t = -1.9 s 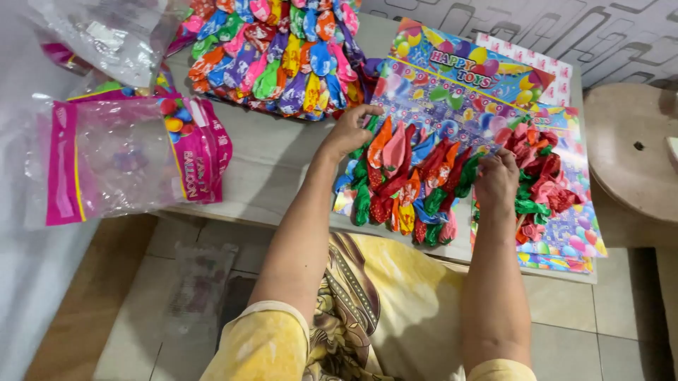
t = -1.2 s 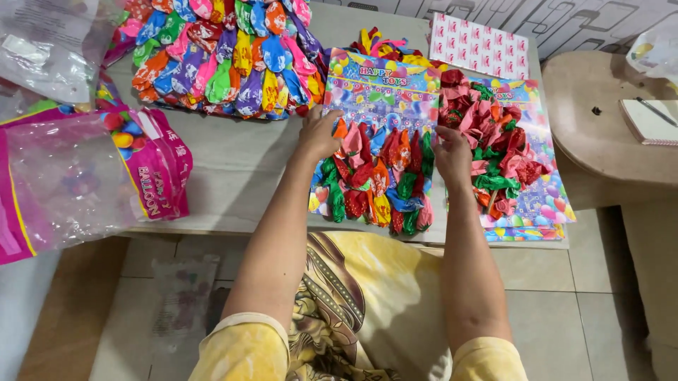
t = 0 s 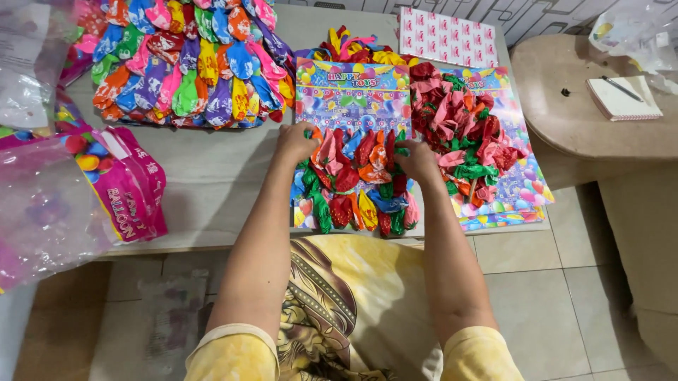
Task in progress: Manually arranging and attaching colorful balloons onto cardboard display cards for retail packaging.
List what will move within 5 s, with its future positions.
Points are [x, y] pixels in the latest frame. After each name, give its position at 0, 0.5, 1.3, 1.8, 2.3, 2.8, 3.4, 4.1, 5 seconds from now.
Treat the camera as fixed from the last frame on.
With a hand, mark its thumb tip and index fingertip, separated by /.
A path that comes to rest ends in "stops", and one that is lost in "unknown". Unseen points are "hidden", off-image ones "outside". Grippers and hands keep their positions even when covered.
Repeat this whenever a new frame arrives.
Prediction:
Happy Toys display card with rows of balloons: [353, 146] [350, 148] [329, 141] stops
pile of loose red, pink and green balloons: [462, 132] [462, 132] [468, 116] [457, 113] [456, 122] [460, 135] [459, 133] [455, 140] [457, 139]
left hand: [320, 143]/[316, 130] [304, 144]/[307, 131] [277, 134]/[282, 117] [396, 140]/[392, 91] [393, 112]/[397, 104] [431, 152]/[434, 132] [418, 148]/[425, 113] [420, 152]/[434, 121] [422, 161]/[428, 129]
right hand: [392, 157]/[394, 145] [387, 161]/[397, 153] [394, 92]/[419, 65] [395, 101]/[412, 85] [420, 94]/[419, 86] [458, 141]/[465, 127] [456, 139]/[471, 113] [450, 154]/[458, 121] [466, 173]/[480, 154]

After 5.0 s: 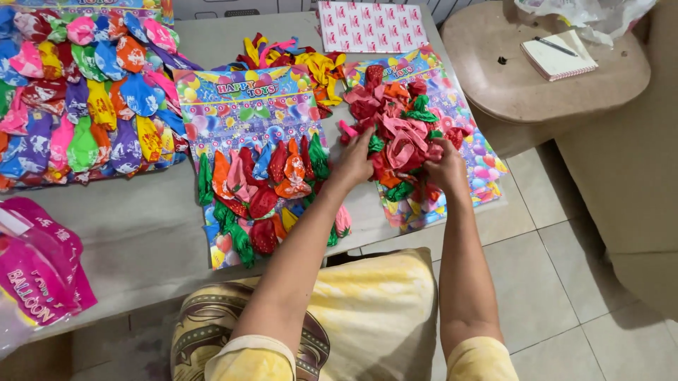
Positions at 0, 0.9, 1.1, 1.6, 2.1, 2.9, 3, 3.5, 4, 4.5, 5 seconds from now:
Happy Toys display card with rows of balloons: [262, 162] [262, 162] [262, 162] [268, 161] [273, 159] [294, 167] [294, 167] [296, 160] [299, 161] [298, 168] [293, 170]
pile of loose red, pink and green balloons: [400, 134] [394, 137] [386, 143] stops
pink balloon: hidden hidden hidden [410, 128] [406, 125] [408, 136] [407, 137] [405, 141] [416, 142] [407, 145] [405, 131]
left hand: [372, 163]/[371, 128] [355, 164]/[360, 135] [315, 146]/[328, 123] [200, 140]/[199, 125] [202, 148]/[196, 130] [210, 142]/[205, 125] [211, 139]/[207, 122] [218, 131]/[220, 124] [223, 136]/[225, 129] [235, 134]/[216, 112] [395, 126]/[399, 118]
right hand: [419, 165]/[430, 142] [415, 151]/[422, 129] [430, 135]/[430, 126] [405, 144]/[414, 138] [413, 133]/[414, 129] [414, 118]/[419, 115] [411, 116]/[421, 115] [400, 118]/[410, 115] [421, 113]/[426, 111] [411, 120]/[416, 117] [406, 121]/[413, 120]

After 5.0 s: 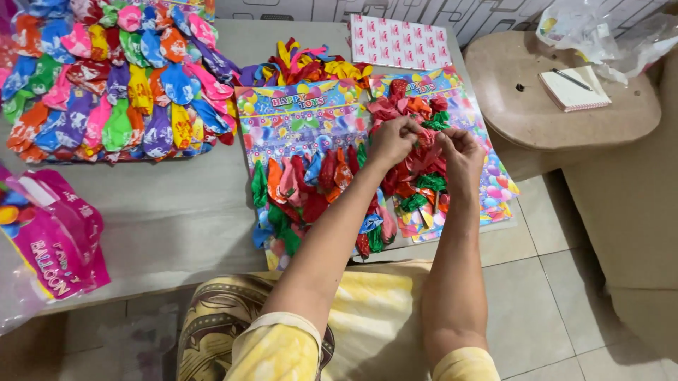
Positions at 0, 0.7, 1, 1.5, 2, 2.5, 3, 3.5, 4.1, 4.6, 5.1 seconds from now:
pink balloon: [428, 143] [426, 140] [402, 147] [362, 134] [332, 125] [321, 126] [316, 133] [315, 123] [289, 131] [271, 140] [275, 144]
left hand: [417, 137]/[422, 130] [417, 139]/[411, 145] [385, 152]/[381, 149] [332, 143]/[331, 140] [335, 134]/[330, 126] [311, 157]/[308, 146] [318, 148]/[318, 141] [255, 135]/[250, 119] [254, 125]/[258, 122] [262, 130]/[265, 126] [270, 130]/[276, 126]
right hand: [433, 132]/[439, 132] [448, 123]/[449, 121] [432, 124]/[433, 121] [402, 108]/[403, 108] [335, 97]/[342, 92] [332, 88]/[340, 84] [318, 98]/[325, 90] [314, 106]/[317, 101] [284, 131]/[287, 123] [267, 131]/[271, 125] [281, 135]/[280, 134]

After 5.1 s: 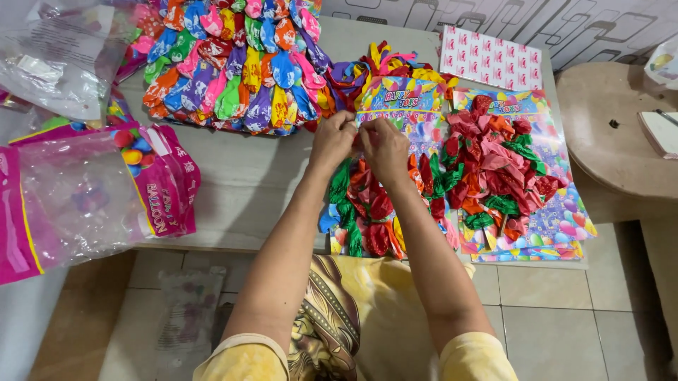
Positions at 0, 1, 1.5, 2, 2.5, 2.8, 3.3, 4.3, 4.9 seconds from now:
pink balloon: [359, 138] [363, 146] [350, 149] [345, 149] [348, 146] [344, 141] [342, 141] stops
pink balloon: hidden hidden hidden hidden hidden hidden hidden [501, 149] [527, 148]
left hand: [356, 124]/[360, 121] [340, 118]/[344, 105] [345, 136]/[337, 120] [342, 156]/[348, 125] [347, 152]/[341, 129] [338, 136]/[341, 132] [347, 138]/[353, 116] [469, 155]/[478, 146] [471, 158]/[474, 158]
right hand: [364, 130]/[363, 129] [364, 136]/[364, 127] [355, 155]/[361, 144] [363, 161]/[364, 154] [355, 153]/[355, 145] [354, 152]/[356, 149] [401, 148]/[400, 136] [502, 158]/[507, 155] [549, 146]/[547, 138]

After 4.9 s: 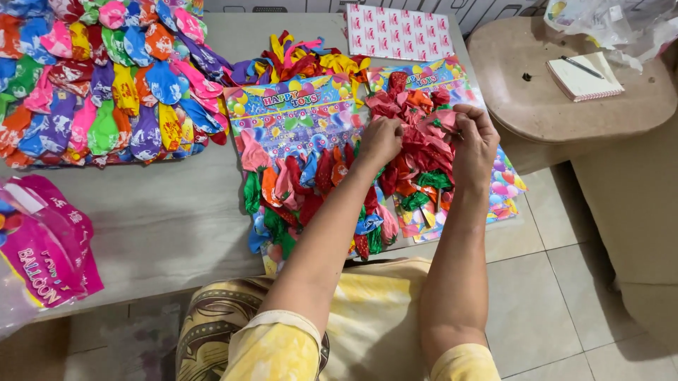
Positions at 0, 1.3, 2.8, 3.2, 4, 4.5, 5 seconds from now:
pink balloon: [439, 123] [280, 149] hidden hidden hidden hidden hidden
red balloon: hidden hidden [404, 135] [405, 126] [385, 115] [321, 121] [288, 152]
left hand: [398, 139]/[401, 138] [270, 117]/[268, 110] [389, 146]/[392, 138] [392, 133]/[395, 122] [370, 118]/[370, 112] [290, 106]/[287, 97] [280, 131]/[281, 122]
right hand: [459, 117]/[455, 109] [271, 138]/[277, 122] [413, 134]/[414, 127] [418, 121]/[419, 120] [397, 123]/[401, 112] [343, 129]/[347, 120] [320, 161]/[313, 144]

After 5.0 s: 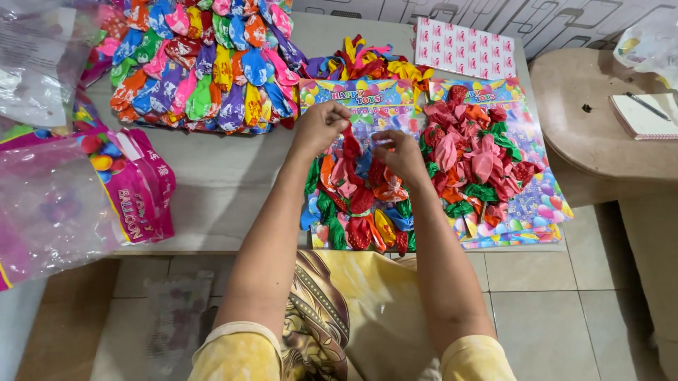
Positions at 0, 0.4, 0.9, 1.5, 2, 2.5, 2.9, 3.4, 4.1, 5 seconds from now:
red balloon: [351, 143] [350, 139] [352, 135] [354, 153] [348, 150] [353, 128] [348, 128] [346, 130] [347, 125] hidden
left hand: [347, 123]/[349, 114] [337, 105]/[341, 95] [349, 108]/[349, 96] [319, 127]/[298, 101] [326, 131]/[326, 111] [337, 131]/[339, 114] [337, 107]/[340, 112] [321, 111]/[321, 106] [324, 113]/[326, 106] [324, 118]/[324, 112]
right hand: [376, 156]/[373, 140] [343, 145]/[348, 137] [343, 115]/[350, 111] [350, 128]/[350, 121] [334, 121]/[339, 115] [340, 119]/[345, 120] [337, 123]/[337, 119] [333, 125]/[334, 119] [333, 116]/[336, 117] [331, 125]/[325, 117]

